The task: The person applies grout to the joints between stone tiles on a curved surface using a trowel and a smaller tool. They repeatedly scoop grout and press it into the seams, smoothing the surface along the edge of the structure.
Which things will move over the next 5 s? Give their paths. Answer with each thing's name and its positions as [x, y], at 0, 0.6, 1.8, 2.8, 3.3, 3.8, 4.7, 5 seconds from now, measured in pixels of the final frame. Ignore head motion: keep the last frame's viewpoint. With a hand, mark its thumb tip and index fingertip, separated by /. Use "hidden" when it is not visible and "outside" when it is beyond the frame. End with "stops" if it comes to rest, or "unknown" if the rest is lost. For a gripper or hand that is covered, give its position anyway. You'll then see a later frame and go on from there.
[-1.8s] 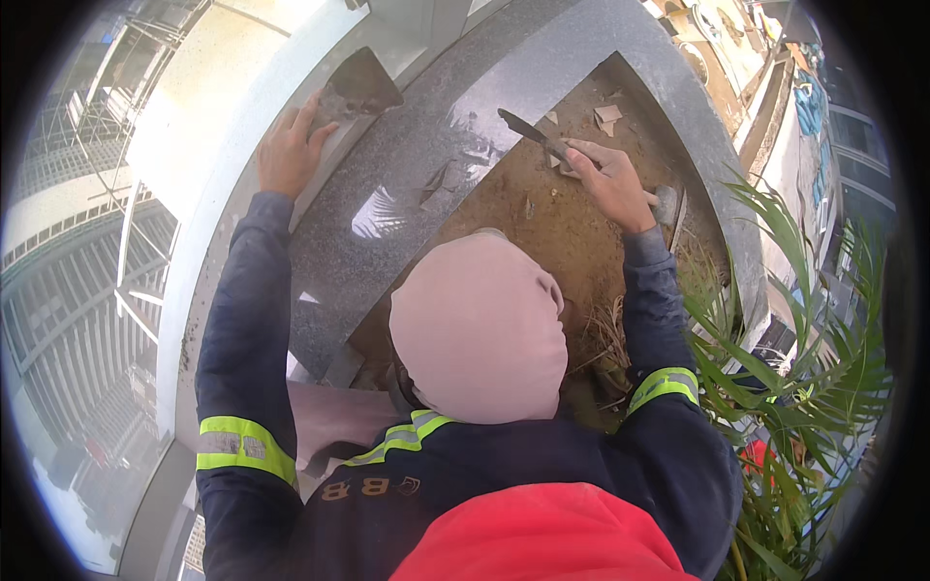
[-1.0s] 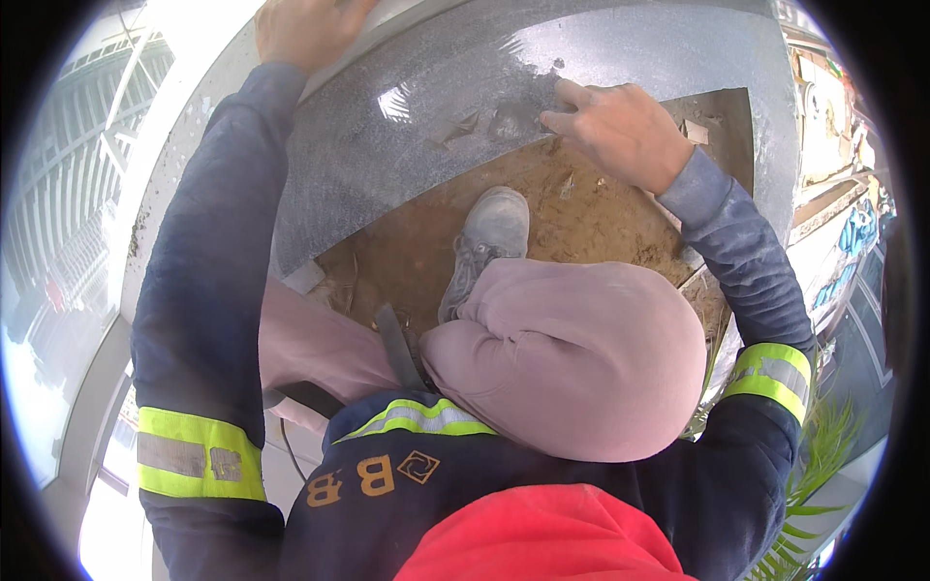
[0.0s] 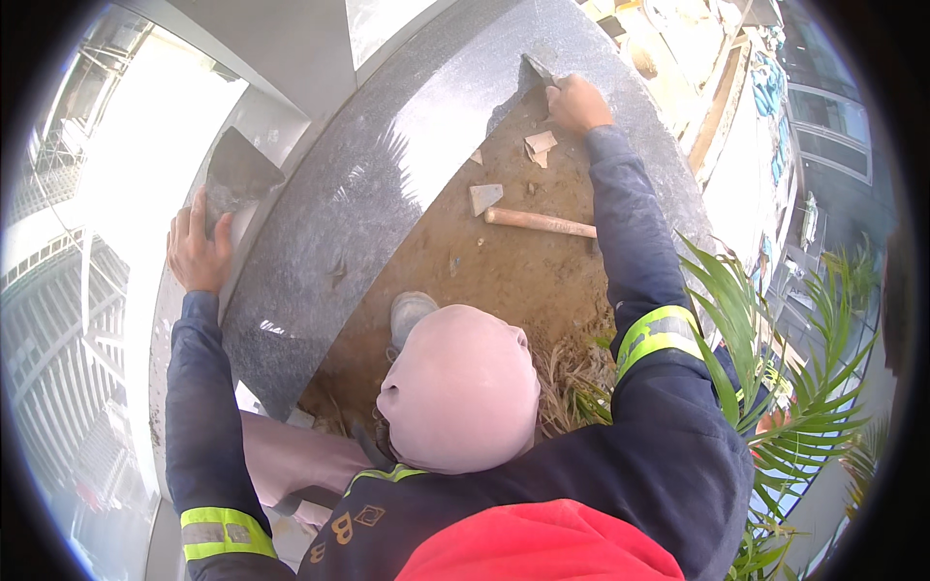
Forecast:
narrow metal putty knife: [546, 76] [574, 56] [588, 78] [545, 36] [581, 32] [561, 83] [564, 12] [536, 43]
right hand: [550, 83]/[554, 84] [576, 76]/[575, 70] [616, 84]/[601, 70] [562, 49]/[562, 39] [587, 38]/[588, 35] [582, 88]/[579, 81] [567, 22]/[568, 17] [551, 49]/[548, 44]

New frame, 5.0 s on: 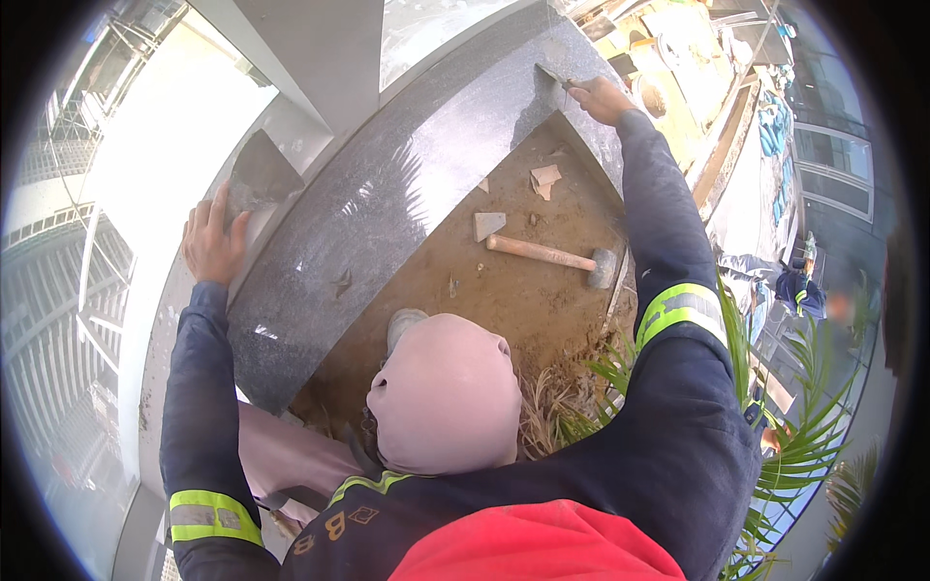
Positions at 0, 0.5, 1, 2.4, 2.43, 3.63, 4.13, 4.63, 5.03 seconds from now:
narrow metal putty knife: [561, 81] [562, 69] [552, 43] [576, 75] [583, 70] [575, 46] [567, 61] [574, 16] [557, 8]
right hand: [574, 89]/[572, 83] [568, 73]/[570, 69] [551, 56]/[554, 57] [590, 75]/[586, 76] [595, 74]/[590, 75] [582, 45]/[574, 47] [570, 64]/[562, 79] [567, 26]/[570, 28] [545, 14]/[560, 14]

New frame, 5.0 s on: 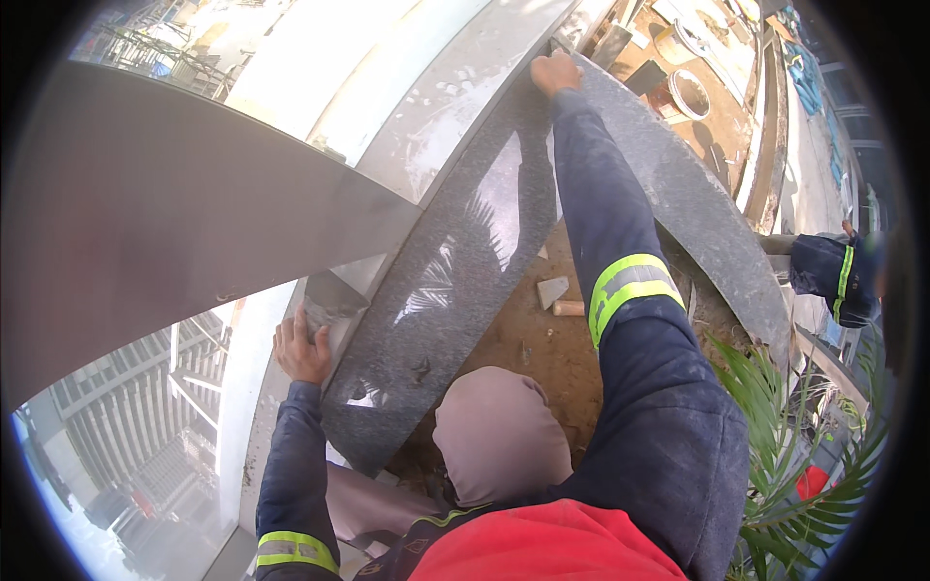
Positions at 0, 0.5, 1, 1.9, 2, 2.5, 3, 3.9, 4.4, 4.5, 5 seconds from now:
narrow metal putty knife: [551, 49] [544, 51] [553, 42] [539, 59] [551, 53] [560, 54] [603, 82] [579, 61] [578, 110] [565, 163] [597, 289]
wide-bladed scraper trowel: [328, 302] [326, 299] [331, 300] [327, 302] [328, 297] [327, 296] [333, 289] [327, 299] [331, 301] [327, 296] [447, 307]
left hand: [325, 325]/[299, 301] [322, 327]/[297, 302] [327, 325]/[304, 300] [324, 328]/[299, 303] [323, 326]/[300, 300] [323, 325]/[300, 300] [328, 320]/[306, 295] [324, 325]/[300, 301] [325, 327]/[301, 301] [324, 324]/[301, 299] [419, 356]/[398, 295]
right hand: [542, 61]/[557, 53] [538, 59]/[540, 74] [548, 46]/[545, 56] [530, 76]/[535, 84] [544, 69]/[546, 77] [552, 70]/[557, 76] [611, 86]/[606, 95] [587, 61]/[581, 64] [591, 127]/[575, 114] [589, 189]/[563, 166] [635, 328]/[613, 279]

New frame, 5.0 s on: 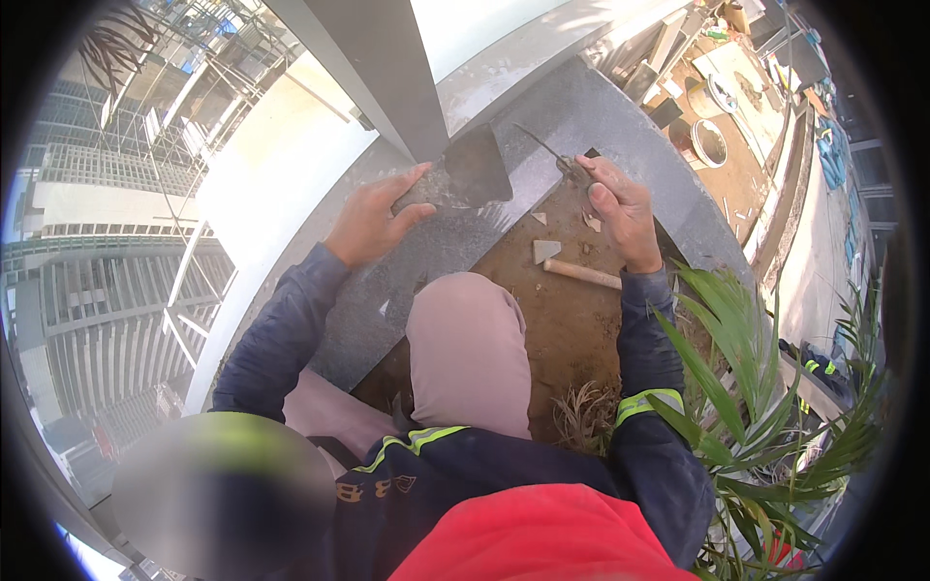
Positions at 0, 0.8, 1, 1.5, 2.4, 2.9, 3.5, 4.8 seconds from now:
narrow metal putty knife: [561, 160] [610, 183] [523, 165] [553, 208] [526, 178] [518, 285] [545, 227] [614, 82]
wide-bladed scraper trowel: [458, 177] [430, 177] [459, 203] [409, 158] [429, 187] [449, 213] [451, 144] [424, 190]
left hand: [428, 211]/[425, 163] [402, 233]/[417, 200] [414, 246]/[470, 224] [377, 204]/[428, 181] [403, 244]/[440, 194] [424, 237]/[458, 214] [439, 212]/[401, 173] [397, 206]/[399, 178]
right hand: [589, 188]/[575, 160] [636, 218]/[594, 197] [555, 188]/[503, 204] [563, 269]/[543, 240] [549, 220]/[540, 180] [558, 298]/[510, 311] [559, 269]/[538, 249] [618, 92]/[610, 74]

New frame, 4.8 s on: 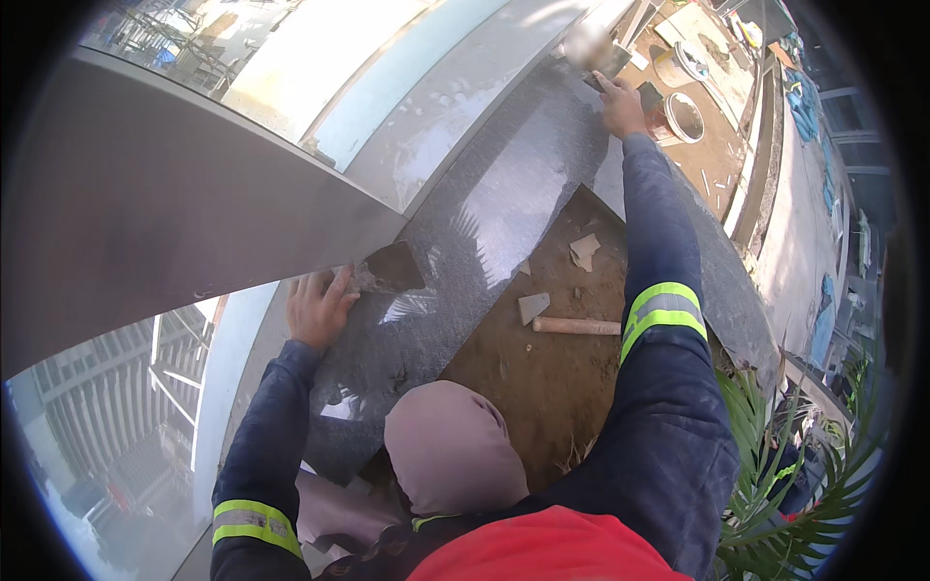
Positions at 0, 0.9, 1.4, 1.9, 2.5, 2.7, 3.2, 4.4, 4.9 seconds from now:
narrow metal putty knife: [597, 83] [582, 69] [580, 69] [555, 66] [562, 63] [552, 67] stops
right hand: [603, 95]/[593, 73] [601, 77]/[591, 69] [589, 77]/[588, 68] [534, 80]/[542, 78] [560, 76]/[565, 72] [533, 80]/[547, 75] [535, 87]/[539, 90] [559, 89]/[565, 95] [556, 102]/[559, 93]

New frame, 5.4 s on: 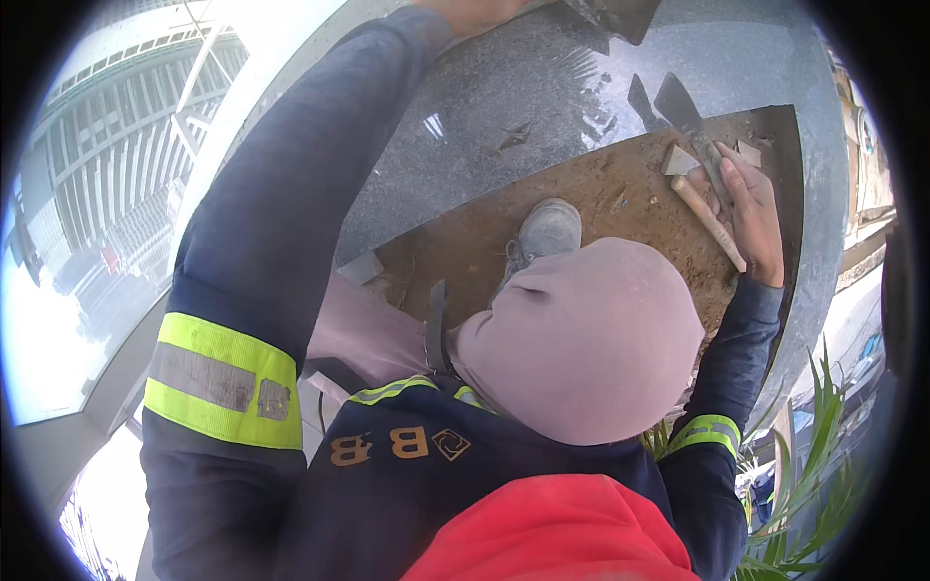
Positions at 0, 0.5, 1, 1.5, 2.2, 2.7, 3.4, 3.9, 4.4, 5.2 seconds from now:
narrow metal putty knife: [700, 142] [594, 149] [617, 174] hidden hidden hidden hidden hidden [784, 20] hidden
wide-bladed scraper trowel: [613, 12] [614, 11] outside [573, 7] [564, 18] [555, 17] [568, 21] [577, 12] stops
left hand: outside outside [524, 1]/outside [512, 10]/outside [503, 19]/outside [497, 21]/outside [510, 23]/outside [517, 14]/outside stops
right hand: [725, 157]/[702, 145] [599, 151]/[594, 138] [663, 189]/[639, 158] unknown

